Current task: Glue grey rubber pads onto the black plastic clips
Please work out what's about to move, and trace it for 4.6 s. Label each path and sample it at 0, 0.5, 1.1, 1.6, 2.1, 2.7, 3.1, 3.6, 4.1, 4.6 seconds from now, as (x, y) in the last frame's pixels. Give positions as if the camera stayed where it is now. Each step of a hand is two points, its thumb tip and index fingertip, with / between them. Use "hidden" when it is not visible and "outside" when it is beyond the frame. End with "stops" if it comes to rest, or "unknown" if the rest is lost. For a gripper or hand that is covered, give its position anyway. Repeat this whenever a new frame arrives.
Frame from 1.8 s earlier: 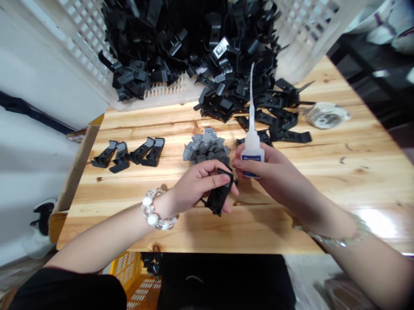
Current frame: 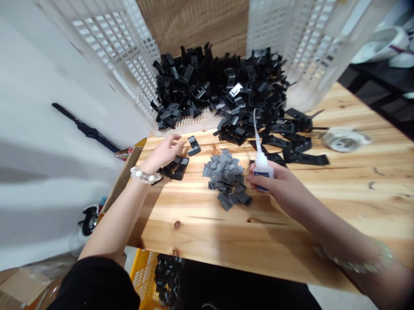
white glue bottle with long nozzle: (263, 171) (261, 173) (261, 174) (259, 174) (262, 166) (260, 171) (277, 158) (287, 158) (272, 162) (284, 165)
bunch of black clips with grey pads: (168, 169) (160, 173) (103, 262) hidden hidden hidden hidden hidden hidden hidden
grey rubber pad: hidden hidden hidden hidden hidden (242, 170) (257, 164) (262, 162) (250, 167) (256, 167)
black plastic clip: hidden hidden hidden hidden hidden hidden hidden (240, 142) (237, 160) (236, 172)
left hand: (184, 142)/(182, 138) (165, 172)/(168, 168) (114, 265)/(118, 243) (155, 267)/(165, 265) (220, 179)/(221, 172) (240, 176)/(238, 171) (243, 136)/(244, 127) (227, 144)/(234, 138) (229, 159)/(241, 155) (224, 186)/(228, 177)
right hand: (245, 176)/(250, 173) (243, 179)/(248, 175) (244, 180)/(250, 177) (242, 180)/(250, 175) (243, 179)/(249, 175) (243, 180)/(245, 174) (257, 166)/(261, 162) (263, 162)/(265, 164) (251, 167)/(257, 168) (259, 167)/(263, 167)

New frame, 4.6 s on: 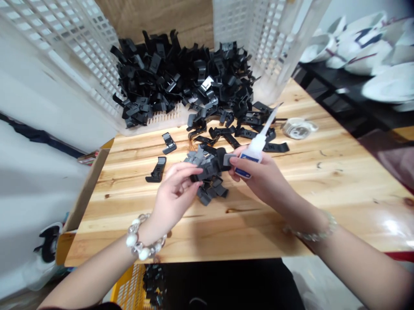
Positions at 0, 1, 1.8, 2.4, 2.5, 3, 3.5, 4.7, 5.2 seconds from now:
white glue bottle with long nozzle: (252, 156) (235, 166) (230, 172) (227, 178) (227, 179) (227, 179) (225, 180) (255, 151) (259, 152)
grey rubber pad: (228, 160) (215, 180) (209, 188) (208, 194) (208, 194) (208, 194) (203, 192) (192, 183) (197, 187)
black plastic clip: (210, 167) (208, 194) (206, 186) (204, 185) (203, 185) (203, 185) (202, 186) (191, 184) (196, 187)
left hand: (199, 183)/(202, 173) (201, 203)/(213, 191) (206, 191)/(203, 189) (209, 196)/(208, 184) (208, 197)/(207, 183) (208, 197)/(205, 181) (208, 196)/(208, 181) (195, 182)/(196, 182) (200, 186)/(201, 187)
right hand: (230, 160)/(234, 160) (215, 181)/(220, 179) (210, 189)/(215, 185) (209, 193)/(211, 191) (209, 194)/(210, 191) (207, 193)/(210, 190) (204, 193)/(210, 193) (249, 146)/(257, 142) (249, 151)/(258, 144)

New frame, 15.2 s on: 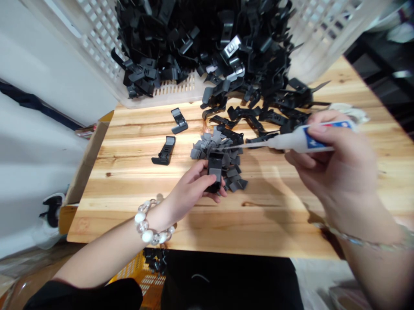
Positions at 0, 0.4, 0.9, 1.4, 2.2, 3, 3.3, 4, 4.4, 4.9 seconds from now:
white glue bottle with long nozzle: (317, 138) (273, 144) (253, 148) (248, 154) (248, 174) (320, 136) hidden hidden hidden hidden
grey rubber pad: (215, 174) (215, 173) (216, 175) (216, 175) (222, 179) (244, 165) hidden hidden hidden hidden
black plastic clip: (214, 172) (214, 172) (215, 173) (215, 174) (222, 182) (234, 176) hidden hidden hidden hidden
left hand: (218, 175)/(218, 175) (218, 173)/(218, 173) (221, 175)/(219, 174) (221, 175)/(220, 173) (229, 183)/(227, 180) (243, 182)/(245, 174) unknown
right hand: (302, 133)/(319, 129) (269, 144)/(273, 144) (252, 157)/(242, 154) (243, 169)/(239, 160) (227, 182)/(229, 179) (255, 164)/(260, 169) unknown

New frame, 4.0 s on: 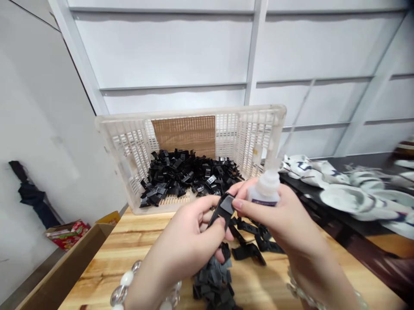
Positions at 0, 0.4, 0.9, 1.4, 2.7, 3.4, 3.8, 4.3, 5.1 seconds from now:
white glue bottle with long nozzle: (265, 192) (262, 192) (257, 196) (256, 194) (261, 183) stops
left hand: (230, 218)/(233, 202) (228, 217)/(230, 200) (226, 215)/(230, 202) (227, 217)/(231, 203) (232, 195)/(235, 202) (230, 198)/(235, 199) (234, 195)/(236, 200) (236, 197)/(234, 203) (232, 196)/(234, 200)
right hand: (229, 200)/(236, 204) (229, 199)/(235, 203) (226, 200)/(230, 202) (227, 199)/(233, 201) (230, 191)/(238, 190) (231, 190)/(238, 187) (231, 192)/(239, 187) (232, 193)/(241, 188) (234, 188)/(242, 187)

